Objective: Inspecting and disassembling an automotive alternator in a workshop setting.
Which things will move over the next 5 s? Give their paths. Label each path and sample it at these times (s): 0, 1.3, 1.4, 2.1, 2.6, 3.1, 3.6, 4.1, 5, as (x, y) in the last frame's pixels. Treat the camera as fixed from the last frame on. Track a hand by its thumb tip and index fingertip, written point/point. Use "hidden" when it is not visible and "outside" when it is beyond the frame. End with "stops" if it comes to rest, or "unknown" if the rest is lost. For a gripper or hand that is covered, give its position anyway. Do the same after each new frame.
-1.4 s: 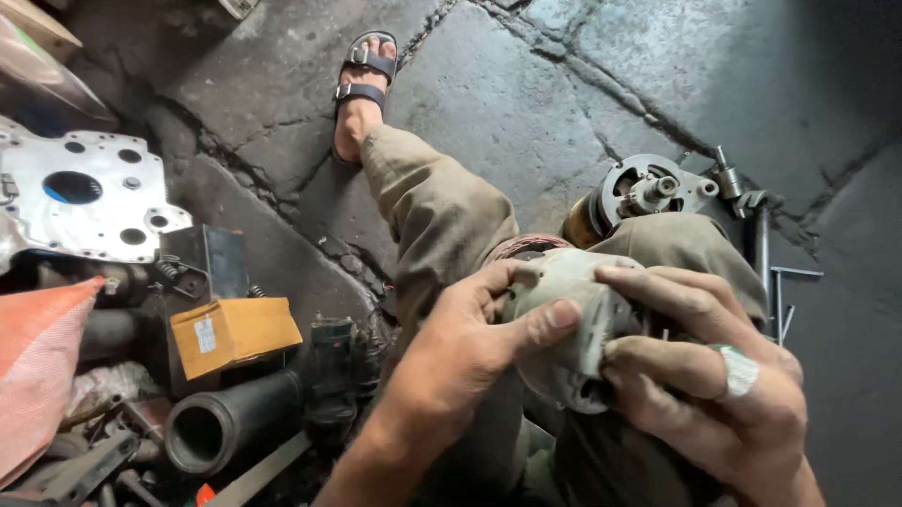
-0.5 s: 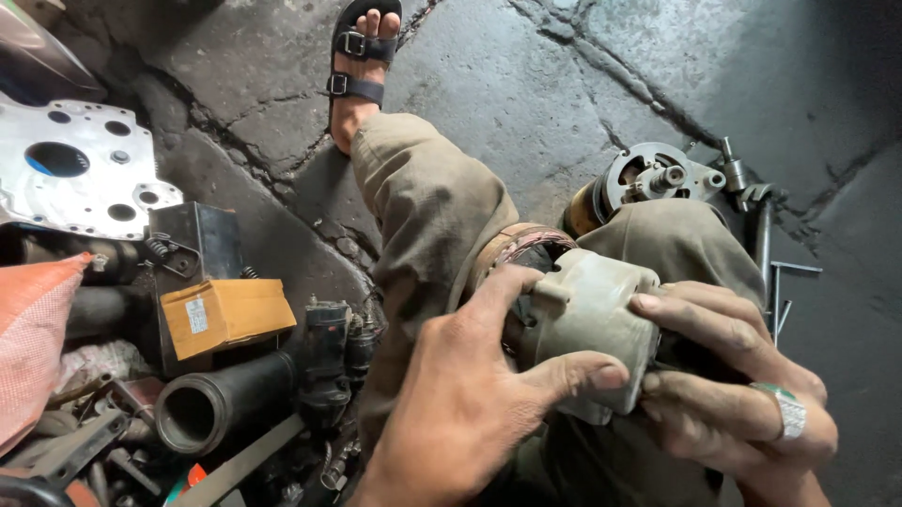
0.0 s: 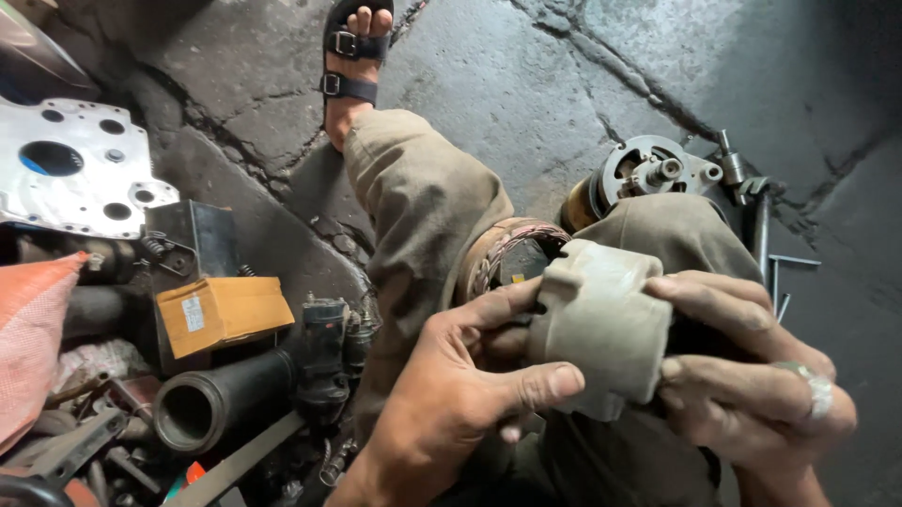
grey alternator housing with copper stator: (598, 327) (612, 326) (614, 327) (615, 329) (607, 326) (556, 316) (520, 297) (504, 282) (569, 349)
left hand: (574, 382)/(577, 291) (592, 381)/(579, 314) (592, 379)/(578, 315) (586, 373)/(581, 313) (582, 370)/(573, 310) (508, 337)/(521, 295) (476, 301)/(495, 273) (502, 318)/(511, 260) (525, 305)/(557, 307)
right hand: (659, 399)/(673, 360) (676, 373)/(699, 359) (682, 370)/(697, 361) (679, 380)/(697, 362) (676, 366)/(706, 349) (577, 341)/(605, 332) (501, 334)/(510, 299) (509, 318)/(520, 290) (586, 346)/(585, 327)

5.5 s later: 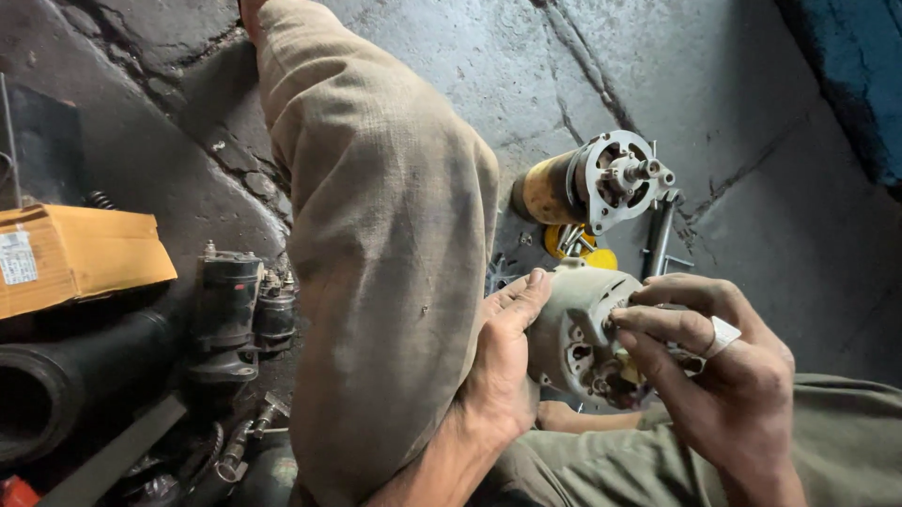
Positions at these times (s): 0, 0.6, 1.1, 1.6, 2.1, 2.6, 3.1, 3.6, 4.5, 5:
grey alternator housing with copper stator: (588, 331) (588, 336) (587, 333) (587, 334) (578, 332) (584, 337) (602, 349) (607, 361) (625, 388) (614, 382)
left hand: (537, 274)/(565, 279) (548, 284)/(573, 285) (544, 285)/(565, 289) (547, 283)/(567, 291) (539, 286)/(559, 291) (540, 286)/(560, 289) (548, 298)/(576, 296) (559, 313)/(583, 306) (619, 403)/(624, 352) (616, 385)/(617, 356)
right hand: (623, 339)/(627, 311) (618, 348)/(624, 321) (621, 350)/(626, 327) (635, 353)/(637, 314) (621, 354)/(617, 321) (707, 340)/(702, 345) (831, 305)/(765, 332) (685, 322)/(618, 323) (649, 320)/(612, 338) (622, 315)/(601, 340)

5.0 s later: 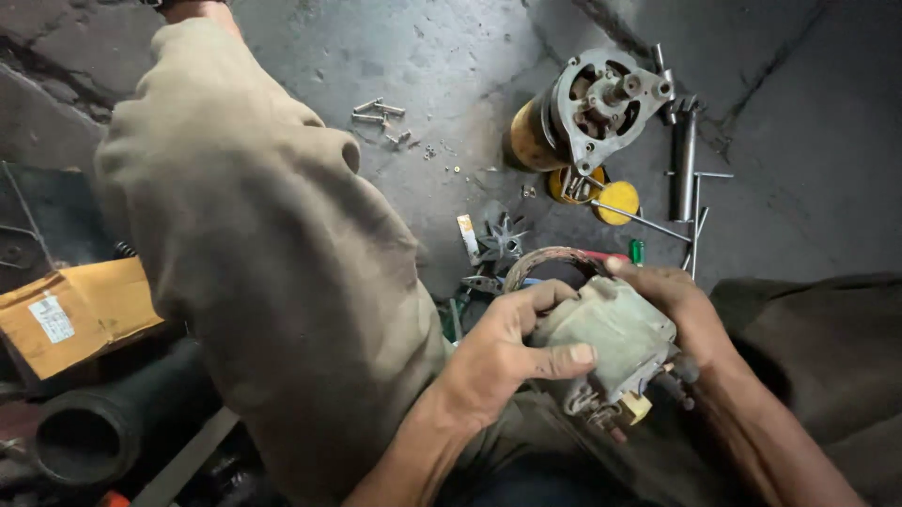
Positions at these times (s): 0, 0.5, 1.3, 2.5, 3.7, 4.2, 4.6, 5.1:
grey alternator housing with copper stator: (609, 342) (603, 337) (598, 327) (557, 303) (545, 315) (552, 313) (554, 301) (551, 296)
left hand: (591, 355)/(598, 319) (586, 345)/(597, 314) (586, 332)/(584, 306) (527, 273)/(538, 274) (520, 279)/(535, 282) (521, 278)/(534, 278) (511, 272)/(520, 273) (503, 272)/(513, 265)
right hand: (617, 264)/(601, 294) (616, 261)/(597, 283) (603, 254)/(582, 269) (652, 293)/(642, 302) (572, 356)/(584, 336) (586, 358)/(595, 333) (724, 313)/(678, 303) (666, 306)/(637, 302)

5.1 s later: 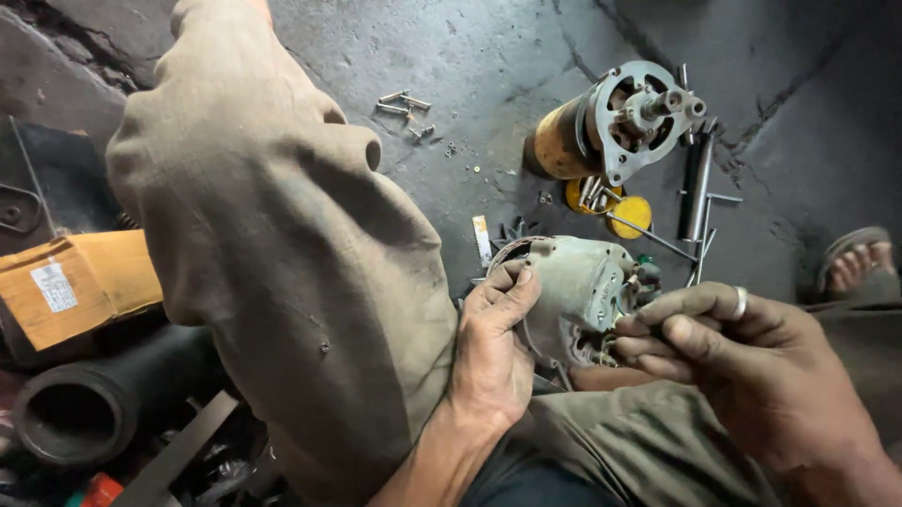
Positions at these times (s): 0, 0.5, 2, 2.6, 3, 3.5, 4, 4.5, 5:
left hand: (526, 274)/(536, 268) (517, 268)/(540, 249) (505, 268)/(532, 245) (514, 272)/(535, 253) (503, 269)/(533, 245) (506, 271)/(541, 246) (512, 274)/(534, 253) (514, 274)/(542, 254) (518, 283)/(542, 267)
right hand: (685, 319)/(655, 313) (679, 287)/(654, 276) (647, 311)/(634, 300) (621, 311)/(628, 291) (689, 308)/(686, 294) (647, 350)/(644, 313) (660, 338)/(655, 307) (700, 312)/(662, 308) (687, 334)/(660, 323)

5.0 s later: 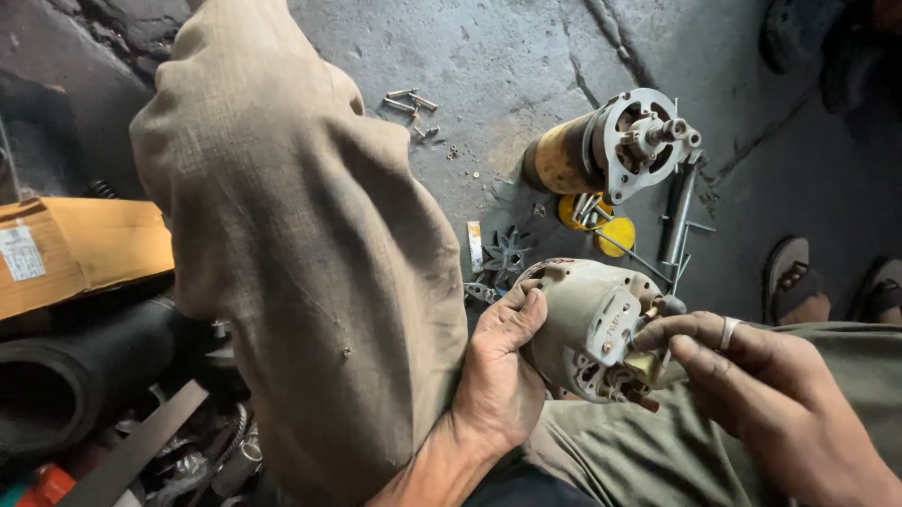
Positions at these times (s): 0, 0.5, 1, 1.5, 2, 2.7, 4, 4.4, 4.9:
grey alternator housing with copper stator: (592, 327) (592, 325) (583, 327) (590, 331) (560, 319) (568, 324) (584, 343) (577, 337) (569, 325)
left hand: (534, 293)/(557, 279) (533, 292)/(566, 272) (536, 294)/(565, 277) (554, 305)/(576, 296) (524, 293)/(543, 283) (529, 295)/(549, 291) (541, 309)/(562, 297) (535, 302)/(559, 292) (530, 296)/(551, 289)
right hand: (685, 357)/(658, 345) (679, 386)/(658, 334) (674, 378)/(655, 343) (632, 354)/(640, 333) (614, 325)/(624, 319) (653, 343)/(637, 331) (643, 363)/(666, 338) (649, 346)/(662, 330) (666, 480)/(645, 395)

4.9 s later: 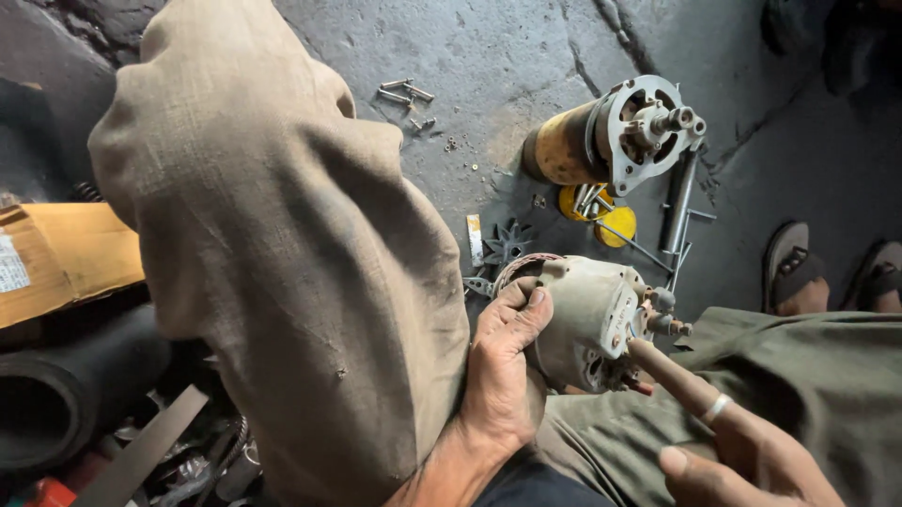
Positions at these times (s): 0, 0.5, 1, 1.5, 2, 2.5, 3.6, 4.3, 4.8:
grey alternator housing with copper stator: (581, 320) (578, 319) (582, 317) (461, 268) (464, 254) (467, 249) (508, 271) stops
red utility knife: (594, 271) (594, 271) (594, 271) (594, 271) (594, 271) (592, 276) (694, 334) (711, 337) (706, 319)
left hand: (540, 290)/(561, 283) (544, 293)/(561, 287) (537, 288)/(556, 277) (380, 264)/(408, 239) (386, 247)/(413, 225) (391, 241)/(418, 224) (426, 265)/(458, 234) (431, 263)/(458, 232) (434, 267)/(462, 237)
right hand: (677, 472)/(654, 386) (660, 446)/(643, 366) (705, 385)/(676, 354) (514, 278)/(512, 273) (504, 238)/(495, 235) (595, 271)/(588, 284) (675, 329)/(717, 302) (681, 335)/(679, 308) (661, 309)/(691, 277)

